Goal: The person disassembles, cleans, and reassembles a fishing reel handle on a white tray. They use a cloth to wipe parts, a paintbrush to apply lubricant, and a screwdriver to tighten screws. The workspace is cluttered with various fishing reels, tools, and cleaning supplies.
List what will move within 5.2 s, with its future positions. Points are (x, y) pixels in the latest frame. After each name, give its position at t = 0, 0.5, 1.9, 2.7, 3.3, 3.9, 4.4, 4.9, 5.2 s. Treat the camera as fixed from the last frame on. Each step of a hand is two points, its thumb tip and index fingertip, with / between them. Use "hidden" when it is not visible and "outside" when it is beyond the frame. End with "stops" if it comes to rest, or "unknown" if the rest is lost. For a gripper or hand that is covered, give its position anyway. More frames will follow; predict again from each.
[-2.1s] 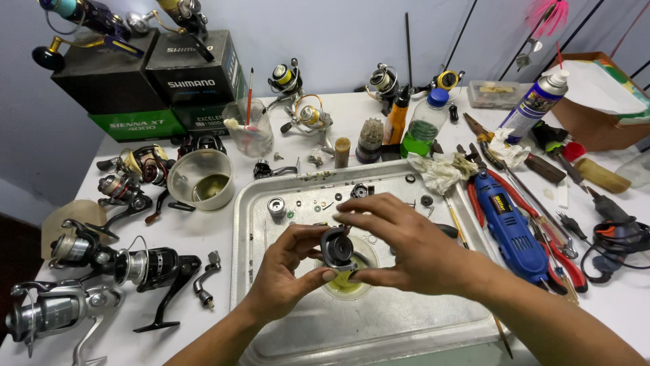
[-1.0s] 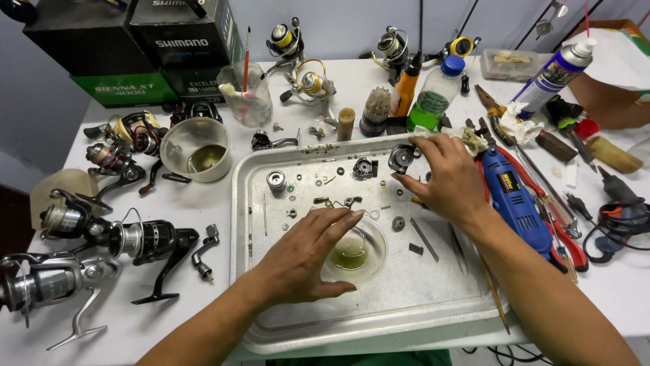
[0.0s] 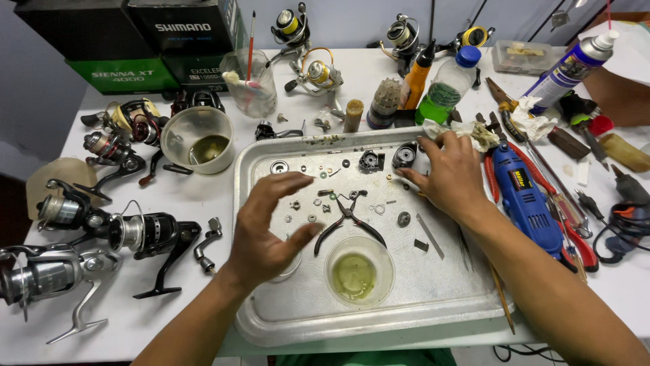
black reel body with grey foot: (271, 131) (271, 131) (271, 131) (271, 131) (271, 131) (275, 124) (306, 173) (352, 213) (361, 225)
left hand: (324, 230)/(311, 182) (280, 174)/(273, 155) (200, 257)/(165, 115) (274, 164)/(279, 148) (258, 178)/(267, 143) (249, 170)/(258, 153) (291, 169)/(299, 162) (343, 216)/(356, 216) (352, 234)/(362, 227)
right hand: (402, 171)/(421, 142) (403, 164)/(413, 140) (452, 190)/(515, 75) (387, 115)/(383, 105) (319, 129)/(312, 127) (299, 116)/(299, 114) (322, 143)/(313, 145) (372, 191)/(361, 182) (374, 244)/(367, 217)

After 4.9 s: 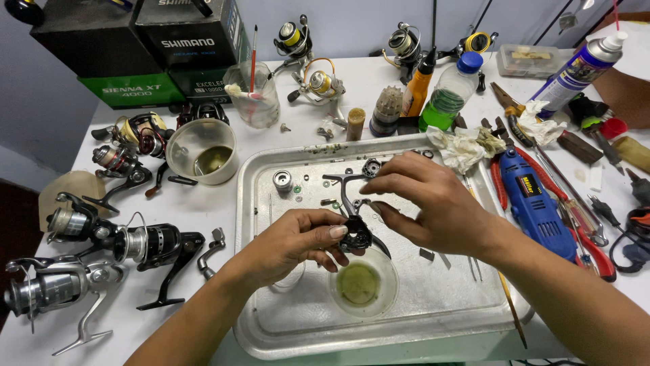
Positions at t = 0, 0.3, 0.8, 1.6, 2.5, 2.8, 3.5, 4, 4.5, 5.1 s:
black reel body with grey foot: (353, 226) (362, 238) (350, 222) (278, 169) (271, 171) (272, 172) (287, 186) (308, 214) (296, 271) (301, 213)
small metal ball bearing: (313, 227) (313, 227) (313, 227) (313, 227) (313, 227) (313, 227) (367, 210) (411, 219) (409, 228) (399, 260)
left hand: (345, 229)/(359, 228) (353, 247)/(364, 239) (345, 237)/(351, 220) (270, 178)/(281, 170) (276, 181)/(283, 169) (279, 182)/(286, 171) (294, 197)/(302, 186) (303, 225)/(302, 213) (295, 284)/(288, 278) (293, 226)/(294, 201)
right hand: (372, 203)/(362, 194) (376, 257)/(368, 230) (404, 208)/(401, 189) (418, 217)/(414, 205) (324, 223)/(319, 216) (319, 228)/(316, 223) (374, 216)/(378, 207) (419, 223)/(422, 218) (414, 237)/(412, 227) (406, 236)/(410, 219)

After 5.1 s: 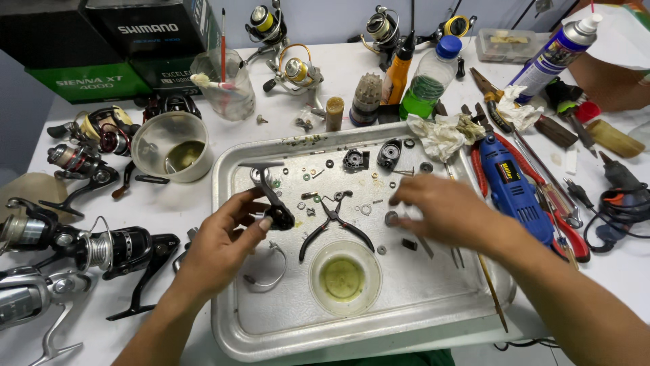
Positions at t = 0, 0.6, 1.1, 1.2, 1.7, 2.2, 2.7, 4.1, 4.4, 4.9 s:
black reel body with grey foot: (275, 208) (248, 182) (242, 176) stops
small stained wiping cloth: (470, 127) (472, 125) (286, 227) (291, 228) (307, 189) (300, 197) (306, 206) (294, 227) (305, 216) (299, 223)
left hand: (269, 221)/(270, 195) (243, 196)/(246, 181) (238, 191)/(241, 175) stops
right hand: (387, 225)/(391, 208) (472, 134)/(480, 117) (305, 212)/(300, 211) (304, 211)/(299, 214) (322, 189)/(320, 177) (315, 188)/(299, 186) (325, 200)/(318, 189) (289, 219)/(285, 222) (307, 206)/(303, 209) (295, 212)/(291, 217)

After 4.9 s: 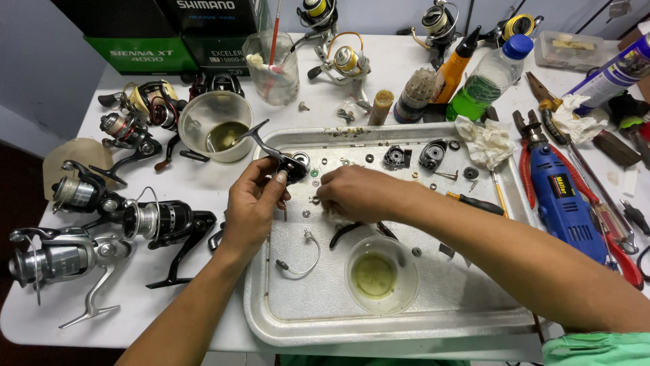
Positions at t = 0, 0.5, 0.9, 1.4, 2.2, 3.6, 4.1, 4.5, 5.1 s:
black reel body with grey foot: (285, 164) (289, 163) (290, 163) (290, 162) (288, 160) (295, 166) (302, 173) (325, 185) (340, 185)
small stained wiping cloth: (336, 216) (331, 214) (327, 216) (327, 219) (344, 205) (486, 125) (512, 114) (513, 117) (516, 124)
left hand: (282, 175)/(282, 160) (284, 175)/(284, 161) (285, 176)/(285, 162) (286, 174)/(286, 161) (283, 171)/(284, 158) (291, 177)/(292, 165) (298, 183)/(298, 169) (323, 198)/(321, 177) (339, 196)/(332, 170)
right hand: (334, 204)/(328, 209) (333, 204)/(327, 205) (327, 205)/(322, 206) (327, 205)/(321, 209) (345, 193)/(340, 194) (498, 125)/(494, 116) (522, 111)/(515, 100) (479, 150)/(480, 135) (454, 170)/(459, 161)

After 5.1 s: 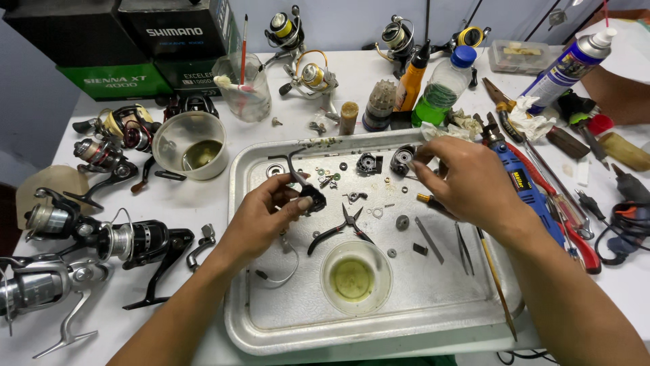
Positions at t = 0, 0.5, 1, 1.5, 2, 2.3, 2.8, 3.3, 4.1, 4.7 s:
small clear cup of yellow liquid: (355, 277) (355, 277) (355, 277) (355, 277) (355, 277) (355, 277) (355, 277) (355, 277) (341, 124) (353, 39)
black reel body with grey foot: (308, 191) (310, 203) (313, 208) (319, 214) (312, 220) stops
small metal ball bearing: (392, 253) (392, 253) (392, 251) (392, 235) (393, 215) (358, 197) (332, 180) (291, 182) (257, 167) (279, 176)
left hand: (308, 202)/(302, 178) (309, 214)/(294, 181) (313, 218)/(301, 184) (316, 224)/(312, 210) (314, 208)/(318, 198) (368, 208)/(368, 182) (339, 188)/(340, 173) (291, 188)/(292, 178) (250, 169)/(263, 167) (279, 185)/(278, 171)
right hand: (415, 170)/(419, 162) (388, 209)/(387, 199) (402, 255)/(393, 244) (402, 256)/(400, 243) (397, 218)/(400, 212) (369, 202)/(369, 197) (423, 151)/(418, 150) (363, 333)/(332, 242) (329, 163)/(315, 84) (341, 53)/(336, 4)

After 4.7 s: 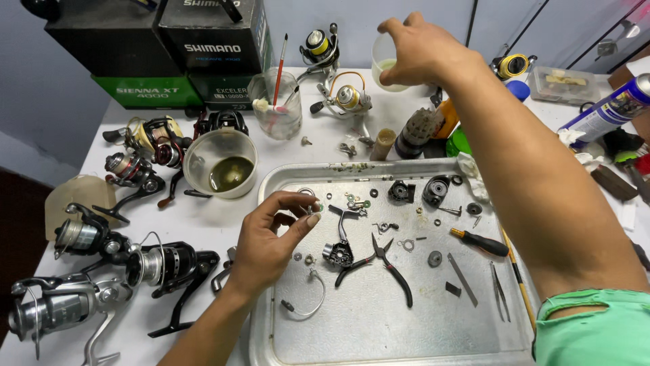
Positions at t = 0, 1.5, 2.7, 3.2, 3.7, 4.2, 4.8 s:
small clear cup of yellow liquid: (394, 63) (412, 92) stops
long wooden paintbrush: (519, 279) (519, 279) (525, 304) (566, 293) (596, 54) (595, 34) (464, 50)
small metal ball bearing: (316, 208) (306, 209) (296, 205) (291, 205) (294, 206) stops
black and orange screwdriver: (479, 241) (479, 241) (492, 251) (488, 247) stops
crumpled white tissue: (471, 175) (471, 175) (471, 175) (493, 180) (495, 187) stops
left hand: (316, 219)/(315, 204) (309, 218)/(310, 203) (297, 212)/(298, 201) (294, 211)/(295, 199) (296, 212)/(298, 201) stops
right hand: (383, 79)/(381, 27) (530, 185)/(529, 174) (518, 267)/(529, 277) (553, 283)/(570, 295) (546, 84)/(534, 81) (561, 47)/(555, 47) (463, 114)/(478, 121)

